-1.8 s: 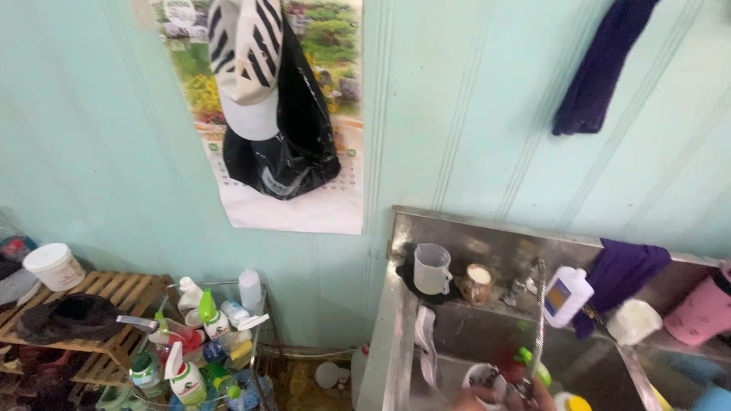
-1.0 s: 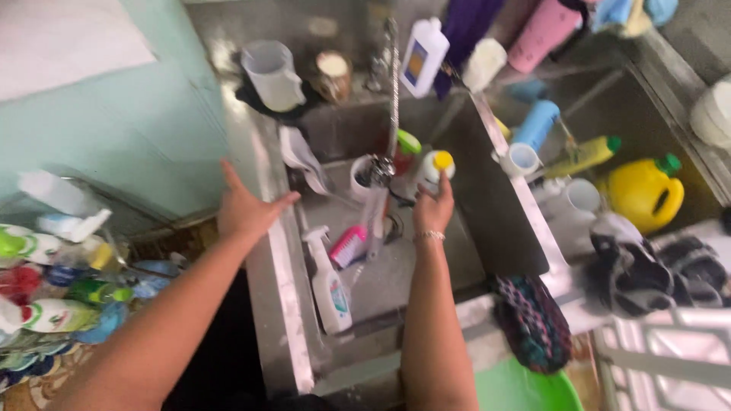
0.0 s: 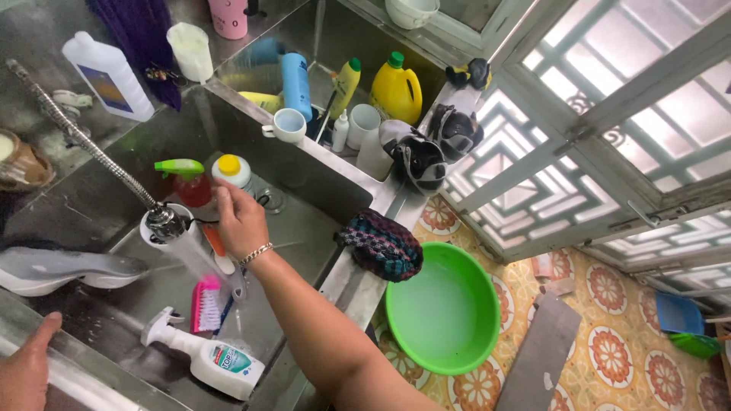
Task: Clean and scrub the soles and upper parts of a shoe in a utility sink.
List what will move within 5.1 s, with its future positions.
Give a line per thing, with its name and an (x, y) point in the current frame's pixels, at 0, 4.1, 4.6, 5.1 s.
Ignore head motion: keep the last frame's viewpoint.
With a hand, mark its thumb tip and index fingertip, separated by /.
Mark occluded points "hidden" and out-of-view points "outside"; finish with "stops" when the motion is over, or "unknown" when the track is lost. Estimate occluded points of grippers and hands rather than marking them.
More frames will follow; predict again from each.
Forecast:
left hand: (55, 322)/(61, 329) outside unknown

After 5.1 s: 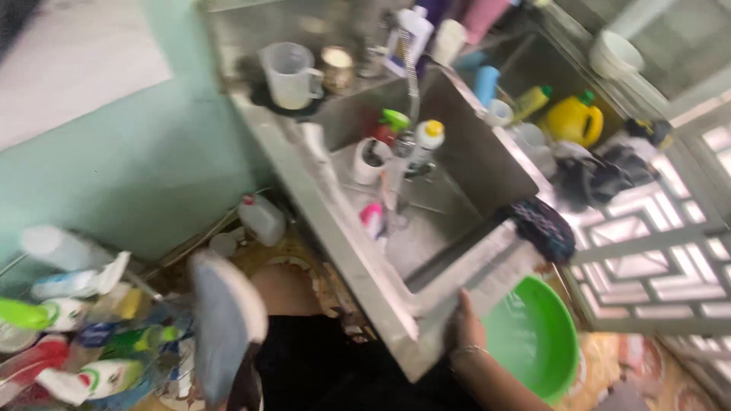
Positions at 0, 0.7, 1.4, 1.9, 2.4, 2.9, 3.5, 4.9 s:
gray shoe insole with cream pads: (226, 325) (366, 290) (362, 276) (355, 304) (339, 252) (342, 234) (348, 226) (378, 249)
orange-handled white scrub brush: hidden hidden hidden hidden (375, 166) (372, 193) (390, 173) (427, 136)
metal faucet handle: (372, 55) (372, 55) (372, 55) (354, 69) (329, 43) hidden hidden hidden
left hand: (251, 373)/(249, 361) (362, 342)/(334, 298) (360, 328)/(324, 289) (309, 347)/(304, 332) (349, 303)/(308, 274) (351, 279)/(311, 252) (350, 273)/(310, 243) (369, 295)/(339, 256)
right hand: (463, 292)/(454, 306) (403, 285)/(413, 248) (384, 161)/(377, 140) (350, 83)/(349, 76) (351, 81)/(347, 61) (372, 189)/(364, 185) (392, 192)/(384, 171) (434, 137)/(420, 138)

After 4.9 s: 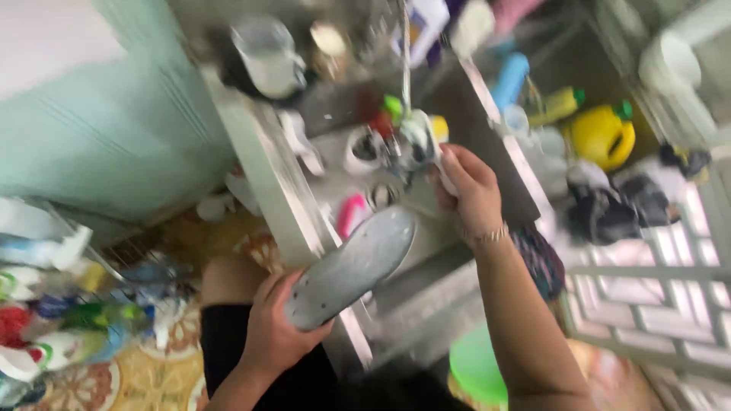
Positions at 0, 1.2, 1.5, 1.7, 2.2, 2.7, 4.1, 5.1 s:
gray shoe insole with cream pads: (352, 267) (399, 270) (400, 270) (398, 269) (398, 270) (400, 256) (402, 256) (397, 269)
orange-handled white scrub brush: (435, 158) (455, 241) (458, 241) (423, 264) (402, 266) (405, 272) (468, 237) (448, 234)
left hand: (330, 316)/(305, 265) (379, 315)/(359, 265) (380, 313)/(360, 263) (381, 312)/(361, 262) (380, 312)/(361, 260) (381, 309)/(356, 257) (377, 306)/(364, 255) (378, 309)/(361, 259)
right hand: (449, 153)/(433, 149) (445, 252)/(452, 252) (442, 249)/(447, 247) (429, 272)/(425, 260) (404, 269)/(402, 258) (400, 281)/(400, 275) (456, 249)/(453, 245) (433, 242)/(440, 241)

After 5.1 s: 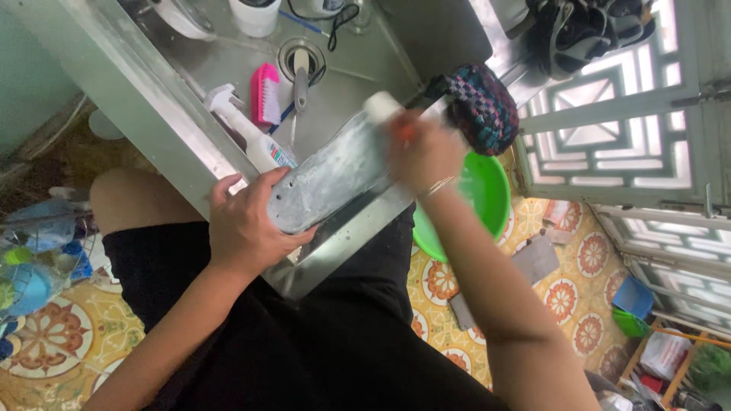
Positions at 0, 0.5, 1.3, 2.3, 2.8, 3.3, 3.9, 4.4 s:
gray shoe insole with cream pads: (335, 174) (334, 173) (342, 167) (322, 212) (316, 214) (327, 202) (328, 205) (325, 199)
orange-handled white scrub brush: (396, 121) (396, 118) (379, 174) (408, 174) (385, 188) (417, 142) (413, 152) (400, 165)
left hand: (319, 224)/(285, 168) (319, 223)/(285, 169) (322, 227)/(291, 176) (288, 227)/(297, 236) (290, 227)/(298, 241) (288, 226)/(301, 239) (289, 228)/(296, 241) (281, 223)/(294, 240)
right hand: (383, 134)/(393, 132) (381, 126)/(391, 124) (391, 172)/(396, 161) (400, 177)/(405, 177) (388, 179)/(393, 177) (396, 160)/(407, 156) (397, 167)/(405, 165) (398, 161)/(402, 164)

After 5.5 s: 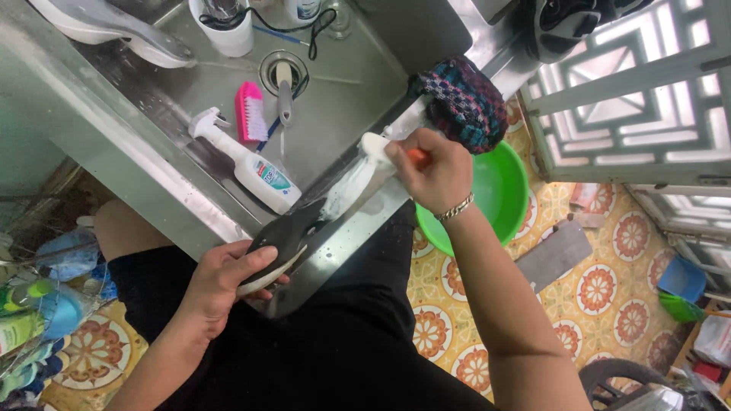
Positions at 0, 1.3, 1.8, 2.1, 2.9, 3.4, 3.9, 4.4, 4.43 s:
gray shoe insole with cream pads: (314, 219) (297, 214) (293, 212) (285, 213) (165, 195) (175, 193) (143, 155) (239, 171) (235, 171)
orange-handled white scrub brush: (397, 152) (368, 146) (301, 213) (311, 214) outside outside (217, 26) (263, 245) (263, 253)
left hand: (268, 250)/(282, 256) (235, 234)/(285, 244) (239, 235)/(286, 241) (233, 235)/(285, 239) (132, 234)/(196, 216) (129, 230)/(184, 216) (104, 183)/(148, 155) (191, 194)/(243, 179) (189, 194)/(243, 180)
right hand: (383, 156)/(396, 163) (347, 152)/(360, 158) (301, 206)/(314, 204) (297, 214)/(307, 212) outside outside (237, 46)/(226, 21) (265, 250)/(260, 234) (263, 264)/(258, 247)

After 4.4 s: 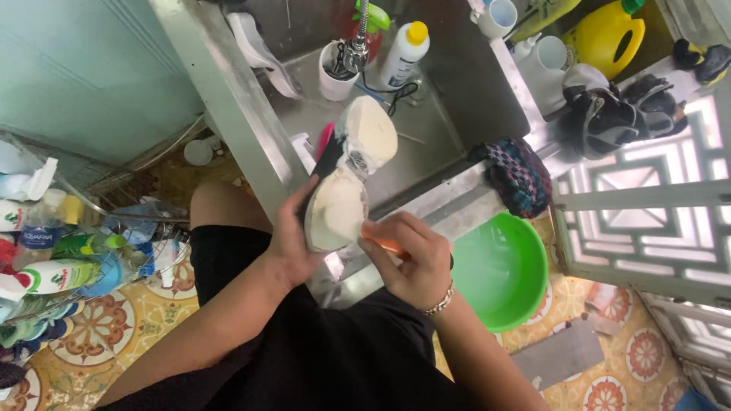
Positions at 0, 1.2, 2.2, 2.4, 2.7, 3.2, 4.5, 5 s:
gray shoe insole with cream pads: (349, 172) (348, 196) (340, 183) (344, 185) (346, 188) (350, 194) (344, 202) (348, 205)
orange-handled white scrub brush: (369, 234) (377, 201) (361, 238) (384, 217) (387, 213) (387, 216) (381, 254) (404, 234)
left hand: (314, 180)/(351, 181) (351, 226)/(340, 211) (363, 240)/(342, 199) (353, 236)/(338, 202) (354, 242)/(342, 206) (355, 245)/(341, 211) (373, 248)/(355, 208) (371, 254)/(360, 217)
right hand: (366, 243)/(368, 228) (381, 217)/(381, 207) (359, 242)/(373, 231) (370, 230)/(382, 220) (372, 228)/(382, 214) (375, 231)/(388, 217) (372, 263)/(384, 247) (386, 247)/(399, 238)

